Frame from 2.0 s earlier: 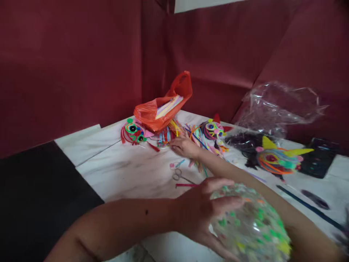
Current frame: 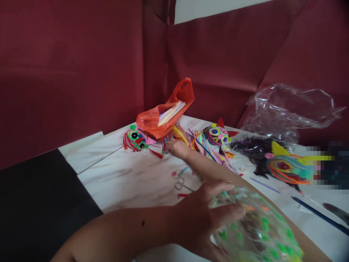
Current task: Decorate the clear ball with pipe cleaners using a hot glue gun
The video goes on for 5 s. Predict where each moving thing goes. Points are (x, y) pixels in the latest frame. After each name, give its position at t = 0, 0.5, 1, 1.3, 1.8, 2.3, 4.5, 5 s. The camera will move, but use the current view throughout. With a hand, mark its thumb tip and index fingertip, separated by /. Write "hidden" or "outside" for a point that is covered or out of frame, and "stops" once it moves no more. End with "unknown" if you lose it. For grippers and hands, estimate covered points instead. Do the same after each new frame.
clear ball with colored specks: (254, 229) (256, 232) (256, 228) (256, 227) (253, 228) (261, 242) hidden hidden
left hand: outside/(244, 209) outside/(242, 210) outside/(244, 214) outside/(244, 214) outside/(239, 213) outside/(256, 232) unknown
right hand: (167, 149)/(167, 152) (167, 149)/(163, 148) (166, 150)/(165, 150) (164, 152)/(165, 154) (163, 151)/(161, 153) (187, 145)/(186, 140) (164, 140)/(160, 133) (152, 153)/(150, 144)

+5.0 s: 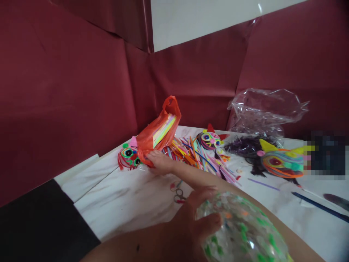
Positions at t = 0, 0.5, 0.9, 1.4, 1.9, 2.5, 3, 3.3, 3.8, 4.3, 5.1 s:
clear ball with colored specks: hidden (246, 239) (251, 250) (249, 246) (252, 258) (249, 252) (249, 255) outside outside outside (250, 252)
yellow pipe cleaner: hidden hidden hidden hidden hidden hidden (186, 140) (212, 130) (234, 121) (178, 149) (178, 149)
right hand: (150, 169)/(147, 159) (161, 158)/(156, 153) (187, 152)/(181, 154) (181, 153)/(180, 156) (187, 144)/(184, 147) (182, 161)/(180, 165) (192, 134)/(191, 139) (238, 108)/(233, 113) (241, 124)/(233, 127) (241, 173)/(237, 178) (239, 171)/(234, 174)

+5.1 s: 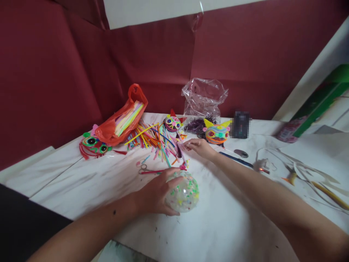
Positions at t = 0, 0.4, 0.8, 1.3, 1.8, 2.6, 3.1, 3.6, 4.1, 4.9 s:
clear ball with colored specks: (182, 191) (182, 192) (182, 193) (182, 194) (180, 190) (192, 169) (195, 174) stops
pink pipe cleaner: hidden hidden hidden hidden (184, 146) (216, 162) (210, 168) (210, 173) stops
left hand: (177, 217)/(183, 179) (177, 219)/(182, 180) (179, 221)/(183, 180) (178, 221)/(183, 182) (177, 216)/(183, 178) (196, 188)/(188, 155) (196, 196)/(194, 161) (196, 196)/(194, 162) (195, 195)/(195, 162) (196, 197)/(197, 164)

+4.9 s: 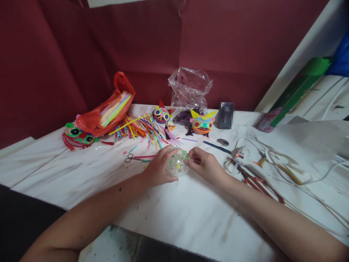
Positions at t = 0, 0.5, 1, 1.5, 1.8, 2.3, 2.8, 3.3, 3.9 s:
clear ball with colored specks: (177, 162) (178, 163) (177, 163) (174, 156) (172, 154) (177, 159) (178, 160) (176, 162) (174, 164)
pink pipe cleaner: (189, 159) (190, 159) (197, 156) (198, 145) (208, 138) (209, 149) (208, 149) (207, 152) (205, 156)
left hand: (177, 181)/(178, 151) (177, 181)/(178, 151) (178, 183)/(177, 151) (178, 175)/(168, 143) (176, 170)/(164, 141) (179, 178)/(169, 145) (179, 181)/(171, 146) (172, 158)/(170, 149) (175, 164)/(170, 152)
right hand: (186, 162)/(190, 161) (185, 161)/(191, 159) (186, 160)/(191, 159) (196, 152)/(198, 148) (180, 165)/(183, 147) (178, 175)/(181, 145) (179, 175)/(182, 146) (178, 177)/(180, 148) (179, 178)/(179, 150)

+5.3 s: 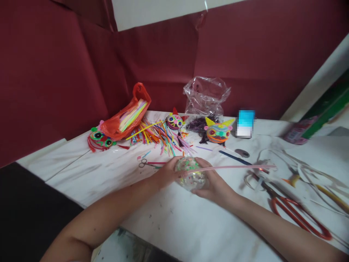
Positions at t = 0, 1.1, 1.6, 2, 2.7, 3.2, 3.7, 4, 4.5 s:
left hand: (188, 173)/(187, 160) (186, 167)/(188, 157) (185, 167)/(187, 157) (186, 166)/(187, 157) (186, 166)/(187, 157) (181, 163)/(185, 156) (176, 160)/(184, 157) (175, 159)/(181, 155) (183, 179)/(181, 155)

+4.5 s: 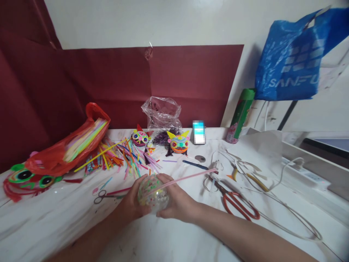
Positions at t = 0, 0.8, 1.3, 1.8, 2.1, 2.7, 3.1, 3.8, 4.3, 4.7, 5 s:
pink pipe cleaner: (182, 179) (180, 181) (180, 181) (181, 181) (181, 181) (181, 181) (181, 182) (186, 182) (182, 186) (187, 184) (188, 182)
left hand: (149, 207)/(148, 176) (154, 211)/(148, 177) (153, 214)/(147, 176) (154, 212)/(148, 177) (154, 212)/(148, 177) (154, 213)/(148, 177) (154, 213)/(148, 177) (158, 217)/(150, 175) (154, 201)/(151, 180) stops
right hand: (157, 220)/(154, 177) (157, 220)/(153, 178) (158, 220)/(153, 178) (158, 220)/(153, 179) (157, 220)/(153, 178) (158, 220)/(153, 178) (158, 220)/(154, 178) (160, 214)/(159, 178) (161, 216)/(156, 180) (162, 214)/(158, 180) (164, 211)/(160, 182)

